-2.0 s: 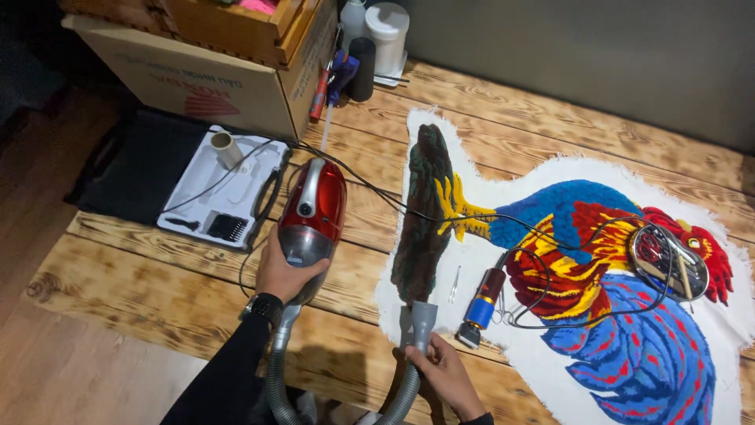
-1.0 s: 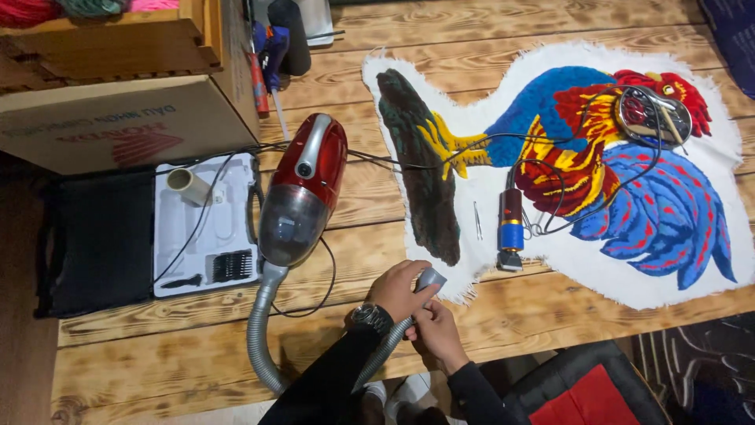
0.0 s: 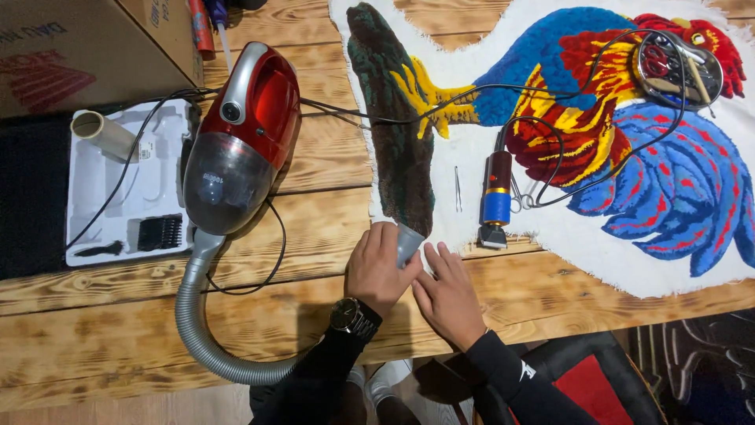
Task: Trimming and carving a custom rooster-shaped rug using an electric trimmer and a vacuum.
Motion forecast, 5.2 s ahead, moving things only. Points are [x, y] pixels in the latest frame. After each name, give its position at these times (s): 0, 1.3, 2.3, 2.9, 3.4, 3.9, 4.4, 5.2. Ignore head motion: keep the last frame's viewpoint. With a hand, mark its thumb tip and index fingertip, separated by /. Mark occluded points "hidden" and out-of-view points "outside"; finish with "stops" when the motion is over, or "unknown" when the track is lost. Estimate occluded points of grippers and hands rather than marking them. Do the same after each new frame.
grey vacuum hose with nozzle: [248, 372] [296, 377] stops
blue and maroon electric trimmer: [497, 197] [530, 205] [475, 272] [463, 282] [460, 284] [457, 283] stops
left hand: [415, 254]/[397, 237] [418, 268]/[431, 212] [408, 272]/[426, 213] stops
right hand: [415, 282]/[415, 262] [521, 212]/[508, 198] [469, 268]/[475, 260] [455, 276]/[469, 267] [453, 281]/[468, 270] [448, 280]/[467, 268] stops

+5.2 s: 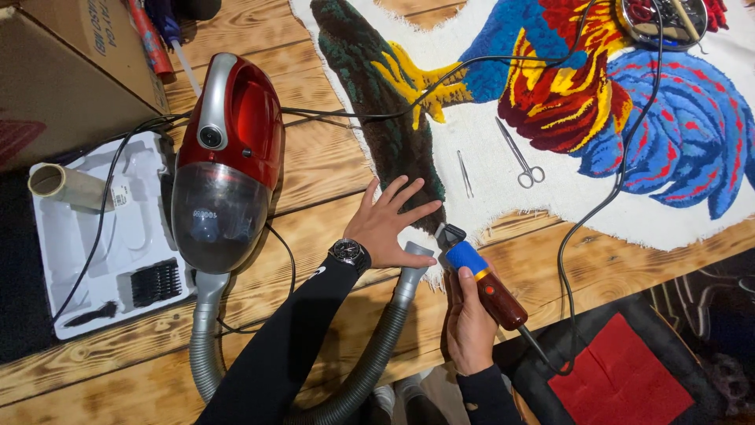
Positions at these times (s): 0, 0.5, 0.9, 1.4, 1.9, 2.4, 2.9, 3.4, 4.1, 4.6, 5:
blue and maroon electric trimmer: [480, 276] [474, 274] [475, 276] [475, 282] [473, 279] [470, 277] [475, 279] [469, 272] [481, 271] [496, 276] [487, 274]
right hand: [467, 274]/[480, 257] [460, 271]/[474, 254] [461, 273]/[474, 256] [460, 279]/[475, 262] [455, 278]/[471, 258] [452, 275]/[470, 257] [456, 276]/[470, 260] [453, 270]/[464, 254] [469, 269]/[471, 261] [486, 271]/[489, 265] [476, 268]/[476, 264]

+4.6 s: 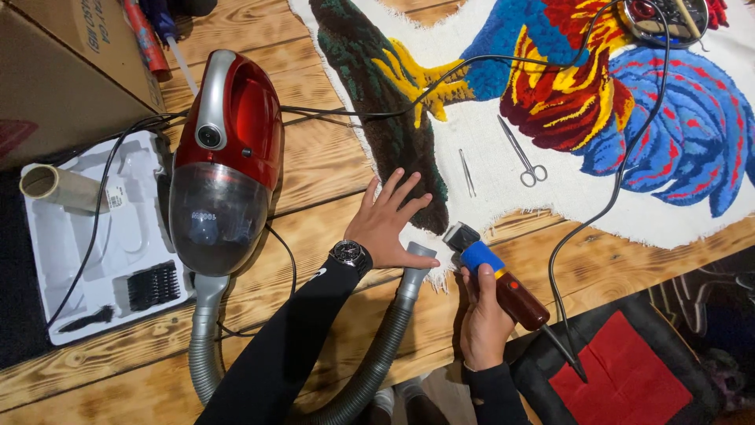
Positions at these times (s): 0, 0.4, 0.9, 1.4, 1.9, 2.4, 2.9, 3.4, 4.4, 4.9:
blue and maroon electric trimmer: [497, 275] [487, 273] [479, 268] [480, 269] [475, 266] [475, 269] [472, 270] [466, 268] stops
right hand: [487, 271]/[489, 265] [476, 268]/[476, 263] [466, 263]/[476, 262] [466, 263]/[478, 266] [460, 261]/[469, 263] [458, 265]/[472, 266] [453, 267]/[470, 262] [448, 265]/[467, 258] stops

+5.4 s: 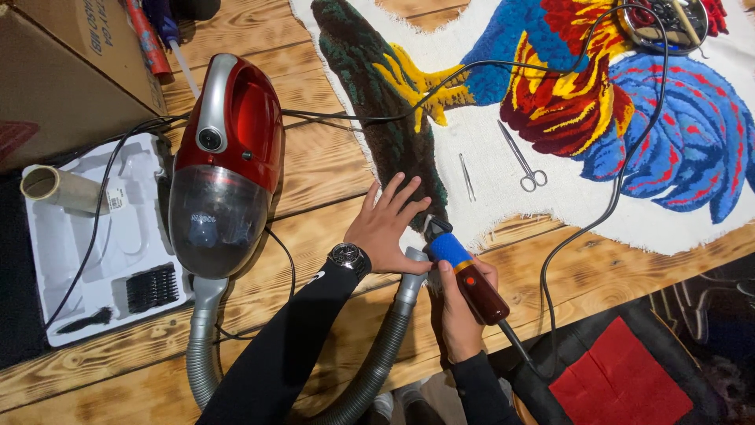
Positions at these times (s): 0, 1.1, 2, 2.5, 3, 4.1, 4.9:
blue and maroon electric trimmer: [465, 268] [470, 253] [470, 243] [475, 256] [470, 259] stops
right hand: [446, 266]/[464, 260] [452, 250]/[467, 257] [451, 241]/[469, 243] [457, 258]/[474, 249] [453, 263]/[468, 247] [452, 265]/[468, 251] [460, 271]/[475, 249]

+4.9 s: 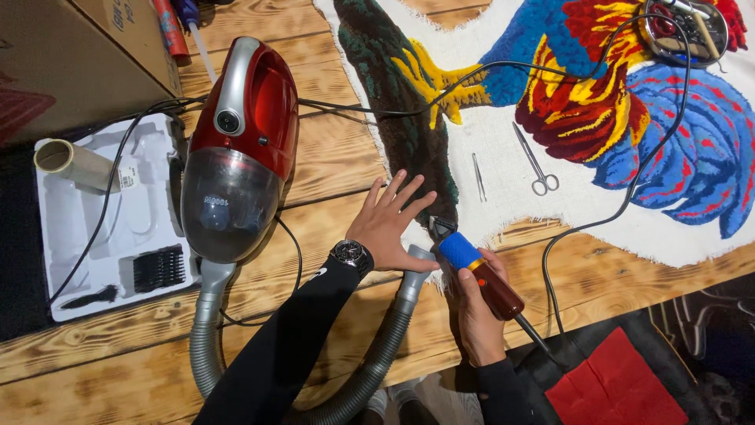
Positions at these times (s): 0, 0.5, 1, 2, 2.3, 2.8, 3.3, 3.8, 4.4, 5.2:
right hand: [464, 272]/[480, 252] [463, 271]/[477, 250] [463, 272]/[479, 252] [457, 270]/[479, 254] [457, 267]/[477, 252] [468, 266]/[486, 255] [464, 259]/[479, 249] [458, 256]/[475, 246] [452, 272]/[474, 266] [459, 275]/[489, 258]

